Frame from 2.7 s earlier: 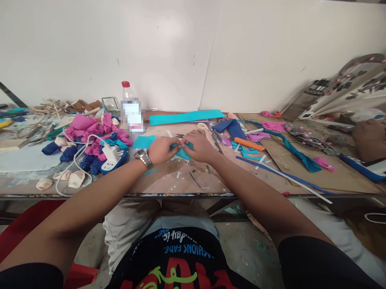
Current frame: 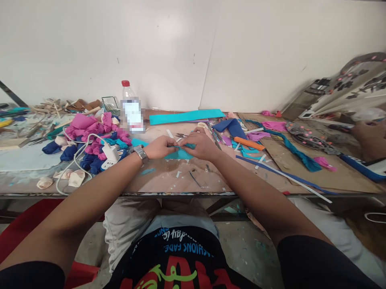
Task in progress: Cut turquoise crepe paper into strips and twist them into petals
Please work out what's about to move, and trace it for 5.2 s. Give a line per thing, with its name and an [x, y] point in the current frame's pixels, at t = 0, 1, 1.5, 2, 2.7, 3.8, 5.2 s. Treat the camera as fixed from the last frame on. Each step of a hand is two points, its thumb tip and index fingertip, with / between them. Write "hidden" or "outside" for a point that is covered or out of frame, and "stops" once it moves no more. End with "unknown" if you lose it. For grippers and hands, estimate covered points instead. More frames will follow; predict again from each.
left hand: [179, 150]/[178, 153] [180, 150]/[177, 153] [178, 150]/[175, 153] [180, 147]/[176, 152] [179, 146]/[178, 148] [173, 144]/[177, 141] [178, 144]/[178, 147]

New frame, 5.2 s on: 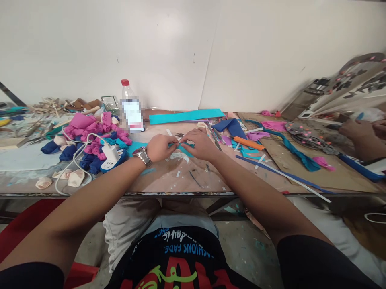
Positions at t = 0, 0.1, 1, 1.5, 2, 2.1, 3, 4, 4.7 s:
turquoise crepe paper strip: [180, 148] [180, 148] [180, 147] [180, 147] [180, 147] [181, 147] [181, 148] [176, 156] [175, 156]
left hand: [178, 144]/[178, 146] [179, 144]/[178, 146] [181, 143]/[179, 145] [181, 143]/[179, 145] [179, 144]/[180, 146] [179, 144]/[180, 146] [180, 146]/[179, 148] [179, 152]/[169, 154] [181, 148]/[174, 153]

